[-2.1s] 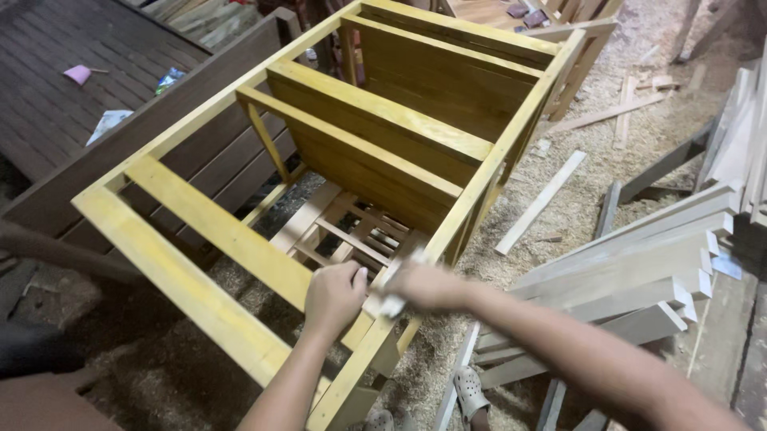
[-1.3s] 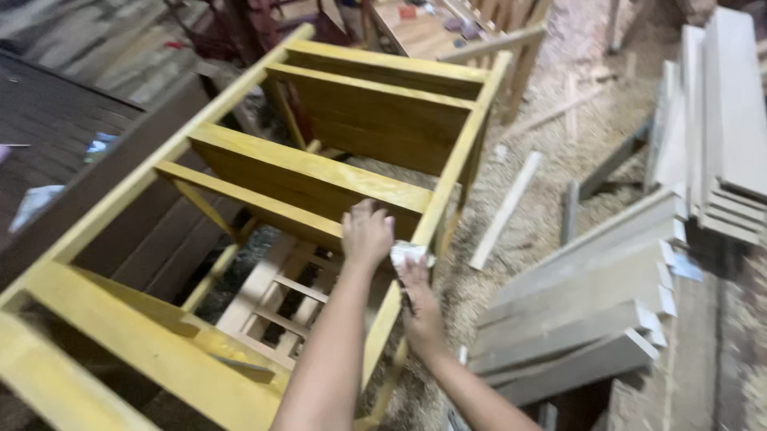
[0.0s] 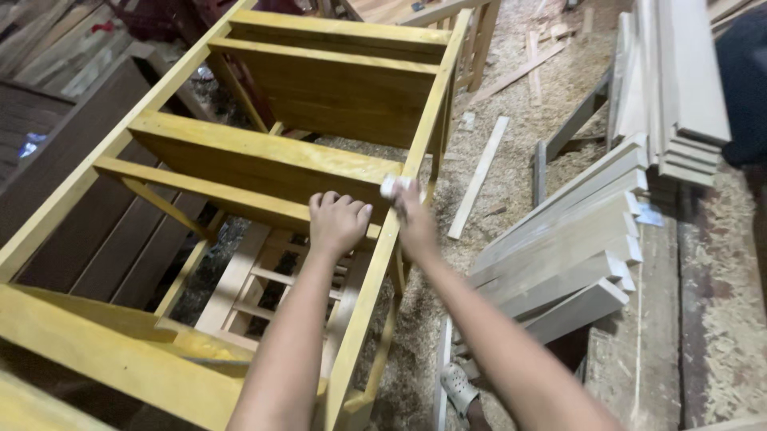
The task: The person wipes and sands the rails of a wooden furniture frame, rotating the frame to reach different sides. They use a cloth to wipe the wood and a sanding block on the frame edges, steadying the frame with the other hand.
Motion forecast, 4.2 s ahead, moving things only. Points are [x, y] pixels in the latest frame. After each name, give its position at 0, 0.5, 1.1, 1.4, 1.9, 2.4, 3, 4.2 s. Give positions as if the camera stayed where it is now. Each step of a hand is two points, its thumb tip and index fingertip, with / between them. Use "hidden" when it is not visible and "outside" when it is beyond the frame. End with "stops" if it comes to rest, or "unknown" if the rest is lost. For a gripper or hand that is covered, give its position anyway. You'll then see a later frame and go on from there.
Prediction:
white-backed maroon sanding cloth: [394, 188] [396, 189] [384, 241] [396, 185] [367, 272] [430, 226] [418, 246] [412, 237]
left hand: [370, 203]/[362, 207] [369, 206]/[362, 211] [369, 208]/[365, 213] [367, 208]/[362, 214] [363, 210]/[359, 213] [361, 209]/[358, 215] [359, 213]/[357, 219] [359, 215]/[356, 221]
right hand: [397, 198]/[386, 188] [396, 204]/[389, 188] [389, 251]/[383, 229] [402, 193]/[401, 175] [376, 287]/[374, 259] [436, 198]/[422, 197] [424, 238]/[410, 239] [408, 233]/[397, 233]

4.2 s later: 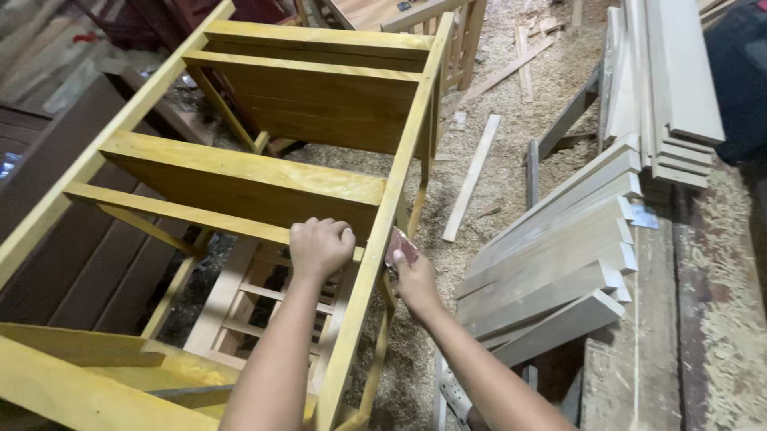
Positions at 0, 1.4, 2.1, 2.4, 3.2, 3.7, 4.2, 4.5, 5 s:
white-backed maroon sanding cloth: [401, 249] [402, 231] [403, 222] [311, 216] [335, 245] [329, 246] [337, 234] [327, 272] [313, 298]
left hand: [345, 229]/[343, 235] [344, 232]/[341, 236] [400, 229]/[397, 204] [335, 239]/[328, 215] [369, 240]/[367, 241] [365, 244]/[363, 240] [368, 236]/[364, 226] [352, 299]/[356, 272] [357, 305]/[351, 286]
right hand: [397, 245]/[386, 246] [404, 233]/[398, 215] [412, 211]/[408, 201] [391, 194]/[399, 169] [370, 198]/[371, 168] [369, 198]/[369, 167] [369, 198]/[367, 168] [377, 200]/[374, 168] [379, 200]/[379, 161]

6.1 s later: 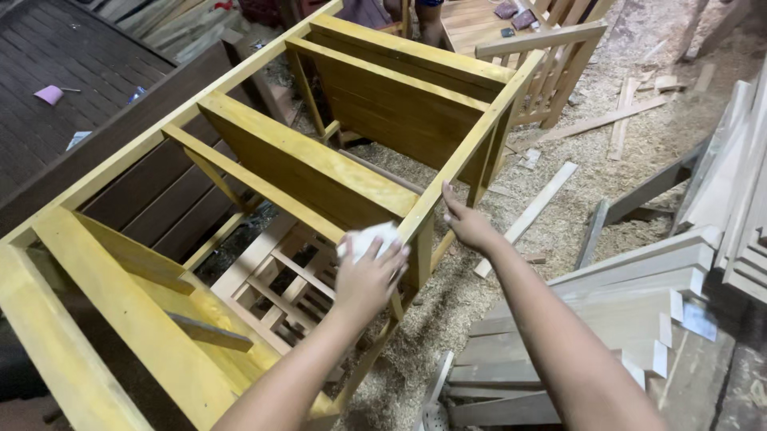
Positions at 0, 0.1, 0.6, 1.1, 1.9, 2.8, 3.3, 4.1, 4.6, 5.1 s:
white-backed maroon sanding cloth: [372, 243] [393, 213] [403, 205] [404, 206] [377, 235] [439, 173] [454, 178] [448, 186] [449, 174] [436, 188]
left hand: [403, 266]/[410, 245] [422, 235]/[428, 215] [423, 230]/[437, 206] [429, 228]/[435, 207] [407, 246]/[419, 227] [463, 202]/[464, 193] [478, 207]/[487, 188] [473, 213]/[473, 202] [470, 205]/[479, 193] [460, 221]/[469, 196]
right hand: [441, 213]/[442, 175] [443, 217]/[442, 178] [470, 204]/[449, 170] [476, 208]/[449, 174] [471, 206]/[444, 176] [501, 199]/[503, 179] [481, 243]/[482, 224] [512, 169]/[514, 154] [491, 139]/[496, 115] [478, 146]/[478, 127]

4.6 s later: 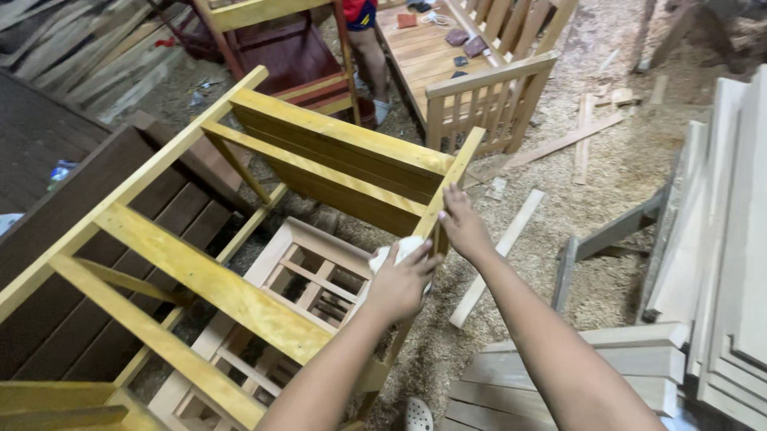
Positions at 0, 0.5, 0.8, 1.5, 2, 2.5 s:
white-backed maroon sanding cloth: [398, 257] [382, 283] [391, 256] [373, 320] [410, 262] [402, 256]
left hand: [423, 294]/[433, 275] [412, 321]/[420, 287] [417, 287]/[418, 278] [369, 338]/[373, 292] [402, 269]/[396, 247] [416, 257]/[404, 259]
right hand: [440, 214]/[444, 185] [429, 219]/[426, 195] [430, 223]/[424, 200] [457, 196]/[446, 199] [426, 201]/[425, 206] [426, 200]/[425, 204]

